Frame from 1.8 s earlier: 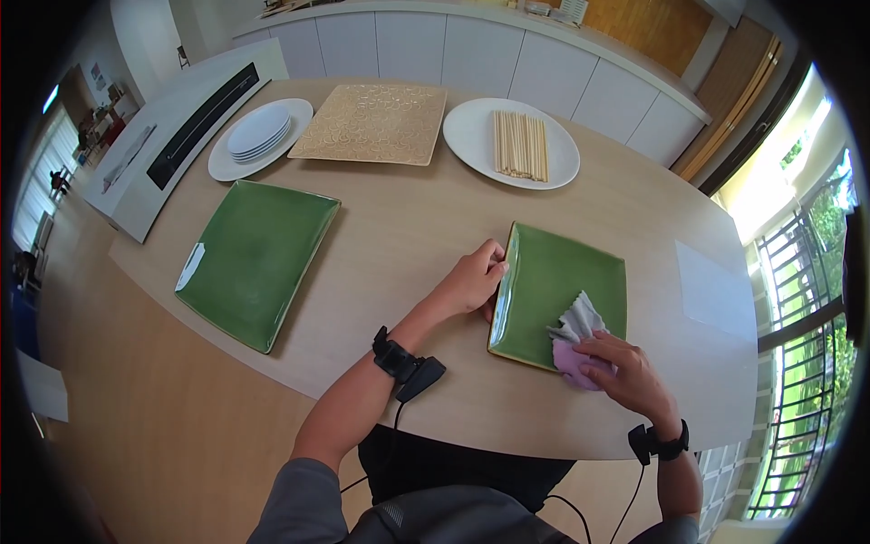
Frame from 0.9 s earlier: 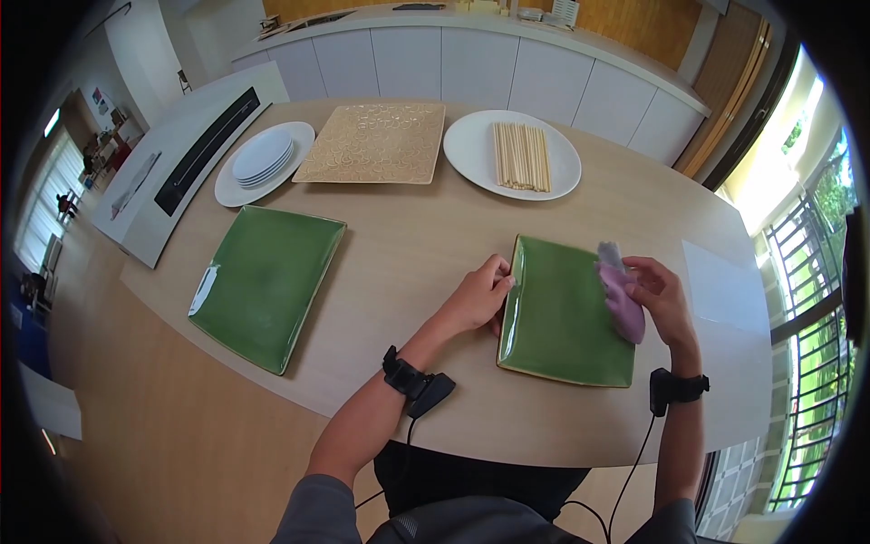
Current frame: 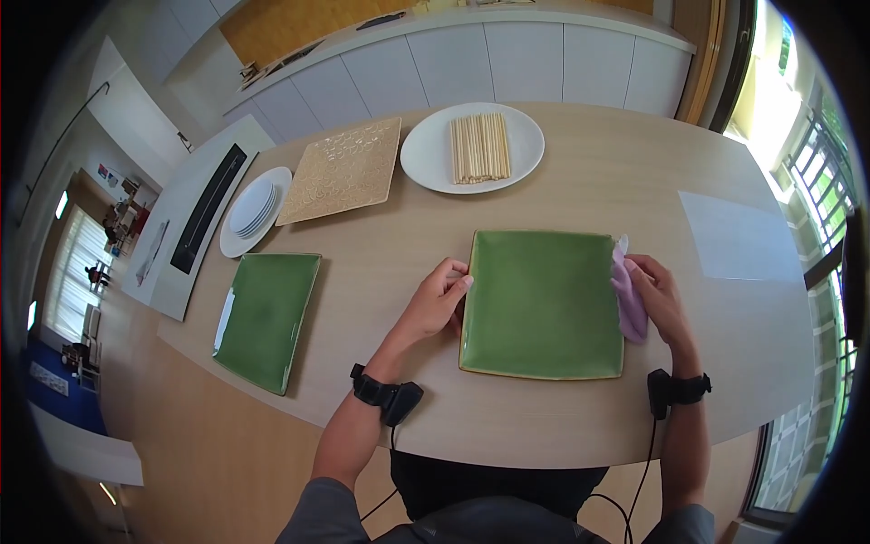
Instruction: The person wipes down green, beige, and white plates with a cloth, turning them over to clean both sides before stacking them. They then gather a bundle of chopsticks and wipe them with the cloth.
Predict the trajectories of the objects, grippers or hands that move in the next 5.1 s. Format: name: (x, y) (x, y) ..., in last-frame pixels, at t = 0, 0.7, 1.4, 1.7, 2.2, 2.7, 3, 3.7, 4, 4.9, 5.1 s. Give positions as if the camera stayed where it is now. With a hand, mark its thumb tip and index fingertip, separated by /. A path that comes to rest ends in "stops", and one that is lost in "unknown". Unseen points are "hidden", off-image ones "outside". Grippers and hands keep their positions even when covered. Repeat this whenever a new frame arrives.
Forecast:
green square plate: (542, 305) (544, 301) (558, 289) (559, 289) (563, 289) (562, 289) (562, 289) (558, 288) stops
pink and grey cloth: (628, 290) (623, 295) (640, 288) (651, 286) (659, 295) (648, 307) (651, 310) (650, 313) (648, 316) (652, 308) (652, 303)
left hand: (471, 279)/(471, 276) (474, 271)/(473, 271) (491, 253)/(491, 250) (490, 254)/(488, 249) (485, 274)/(484, 260) (483, 276)/(488, 265) (484, 276)/(490, 266) (481, 282)/(488, 265) (500, 295)/(490, 260) (531, 371)/(542, 306) (530, 364)/(542, 303)
right hand: (630, 266)/(621, 261) (623, 292)/(616, 283) (640, 281)/(632, 278) (652, 279)/(644, 273) (658, 278)/(646, 276) (632, 271)/(634, 282) (630, 268)/(637, 279) (629, 268)/(635, 278) (629, 272)/(637, 284) (628, 262)/(637, 273) (626, 255)/(637, 267)

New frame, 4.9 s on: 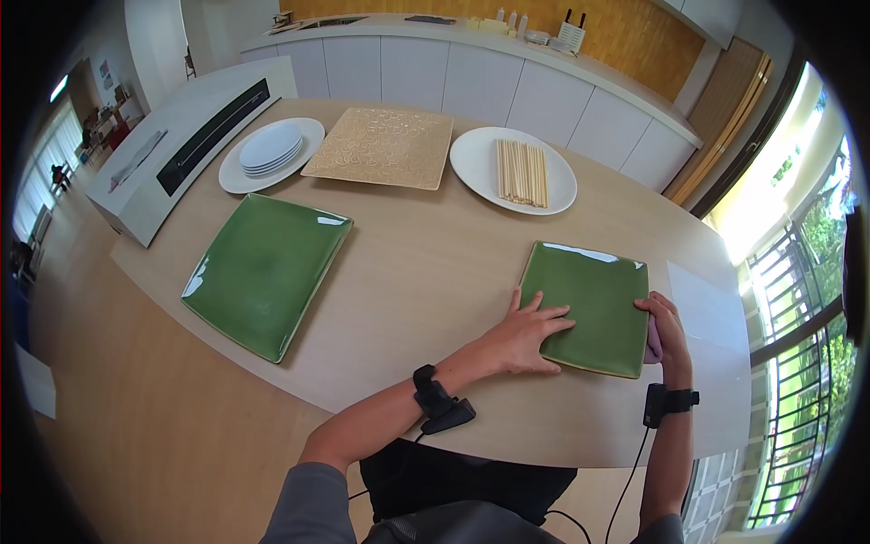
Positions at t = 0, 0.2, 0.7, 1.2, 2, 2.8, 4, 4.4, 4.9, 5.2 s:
green square plate: (585, 307) (586, 307) (587, 280) (574, 254) (549, 233) (534, 230) stops
pink and grey cloth: (652, 339) (657, 334) (662, 296) (633, 266) (620, 229) (596, 229) (573, 236) (562, 235) (573, 230) (567, 237)
left hand: (555, 375)/(570, 321) (555, 369)/(572, 319) (562, 358)/(581, 288) (546, 334)/(566, 264) (537, 320)/(540, 277) (539, 311)/(536, 307) stops
right hand: (641, 301)/(646, 310) (644, 294)/(650, 305) (642, 244)/(644, 256) (619, 197)/(617, 214) (624, 222)/(647, 219) (596, 224)/(595, 225) (584, 241)/(580, 221) (569, 250)/(569, 228) (576, 240)/(583, 204) (568, 245)/(563, 230)

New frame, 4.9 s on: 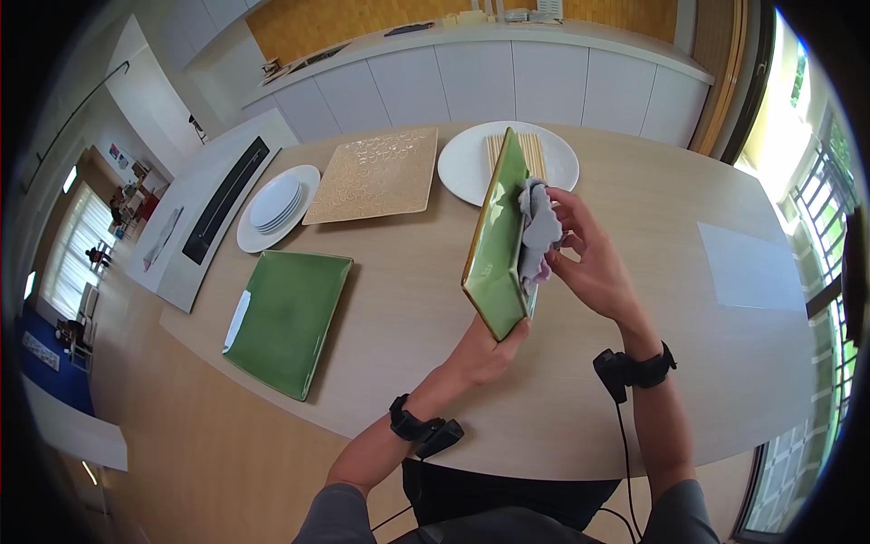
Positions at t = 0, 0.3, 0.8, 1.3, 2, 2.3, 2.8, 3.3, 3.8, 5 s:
pink and grey cloth: (537, 231) (548, 235) (540, 258) (539, 186) (543, 279) (530, 277) (533, 198) (538, 227) (540, 214) (543, 213)
left hand: (526, 319)/(525, 312) (527, 320)/(524, 318) (527, 324)/(533, 304) (528, 324)/(528, 318) (529, 322)/(536, 302) (532, 318)/(544, 290) (531, 324)/(530, 314) (530, 328)/(531, 321) (530, 322)/(529, 312) (528, 324)/(528, 313)
right hand: (542, 242)/(543, 200) (548, 244)/(544, 227) (541, 261)/(531, 249) (545, 199)/(545, 165) (545, 279)/(533, 275) (534, 298)/(523, 284) (540, 217)/(545, 192) (545, 242)/(542, 221) (548, 223)/(555, 196) (555, 230)/(558, 222)

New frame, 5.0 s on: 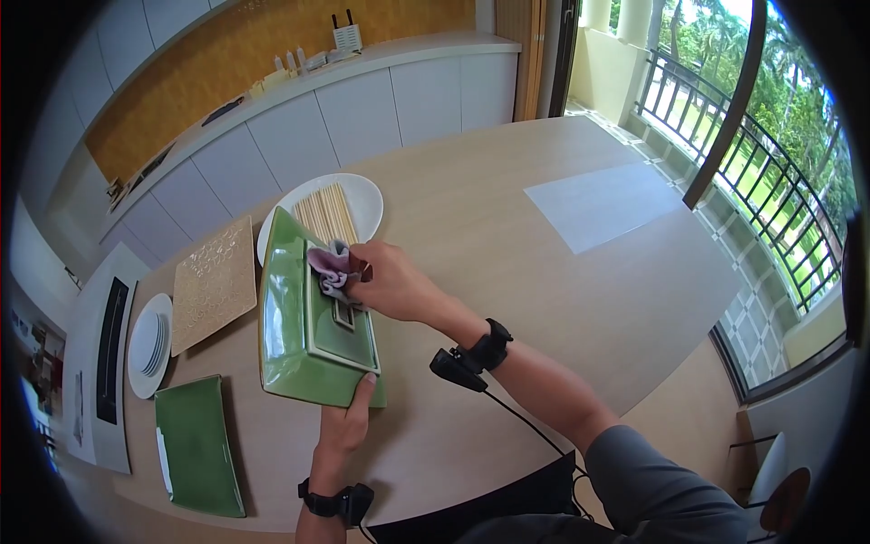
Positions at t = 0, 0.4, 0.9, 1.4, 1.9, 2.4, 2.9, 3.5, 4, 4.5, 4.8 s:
pink and grey cloth: (334, 271) (367, 340) (320, 291) (352, 290) (378, 356) (333, 281) (362, 305) (374, 363) (332, 284) (352, 304) (365, 314)
right hand: (351, 282)/(354, 272) (373, 339)/(378, 329) (335, 304)/(338, 289) (359, 288)/(350, 280) (374, 343)/(367, 344) (338, 288)/(327, 270) (359, 300)/(354, 289) (366, 354)/(363, 351) (332, 291)/(325, 269) (342, 299)/(347, 296) (356, 306)/(358, 307)

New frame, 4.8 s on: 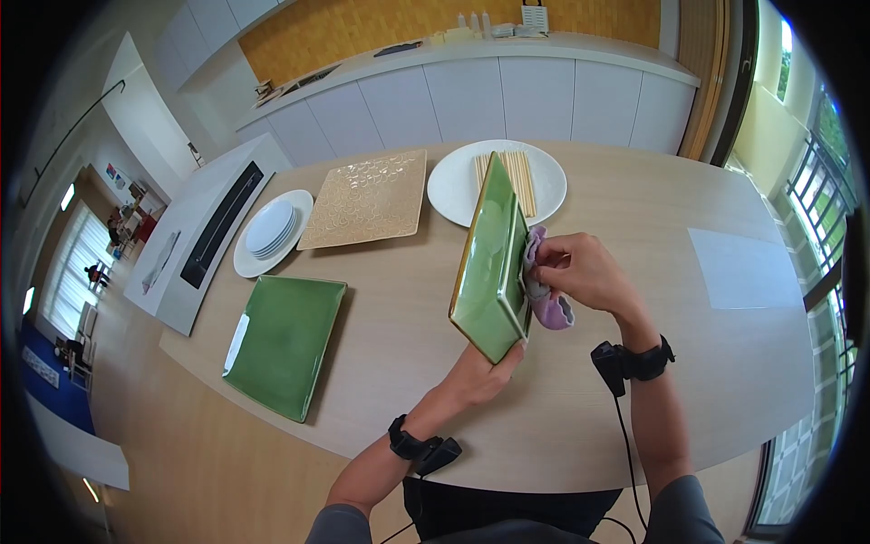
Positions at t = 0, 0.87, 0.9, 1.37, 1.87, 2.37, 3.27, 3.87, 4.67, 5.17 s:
pink and grey cloth: (545, 283) (534, 258) (533, 251) (545, 275) (546, 324) (534, 292) (540, 288) (534, 305) (542, 273) (535, 221)
right hand: (541, 272)/(540, 274) (532, 259)/(526, 244) (532, 256)/(527, 239) (542, 265)/(542, 256) (540, 307)/(543, 304) (523, 271)/(520, 266) (539, 273)/(535, 270) (538, 297)/(529, 292) (546, 266)/(541, 248) (538, 242)/(533, 221)

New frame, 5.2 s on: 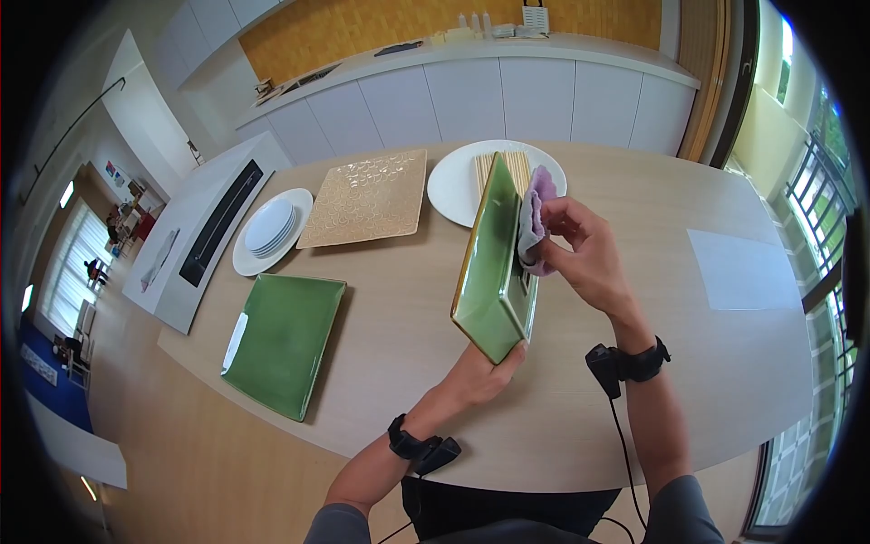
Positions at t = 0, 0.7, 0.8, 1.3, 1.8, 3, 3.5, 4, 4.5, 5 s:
pink and grey cloth: (536, 222) (540, 254) (542, 261) (545, 308) (540, 311) (536, 266) (535, 259) (545, 295) (534, 283) (545, 263)
right hand: (538, 242)/(533, 222) (540, 246)/(537, 228) (543, 249)/(542, 233) (542, 283)/(545, 282) (533, 290)/(527, 278) (539, 268)/(531, 249) (536, 249)/(531, 234) (546, 283)/(542, 273) (531, 271)/(533, 264) (542, 253)/(539, 234)

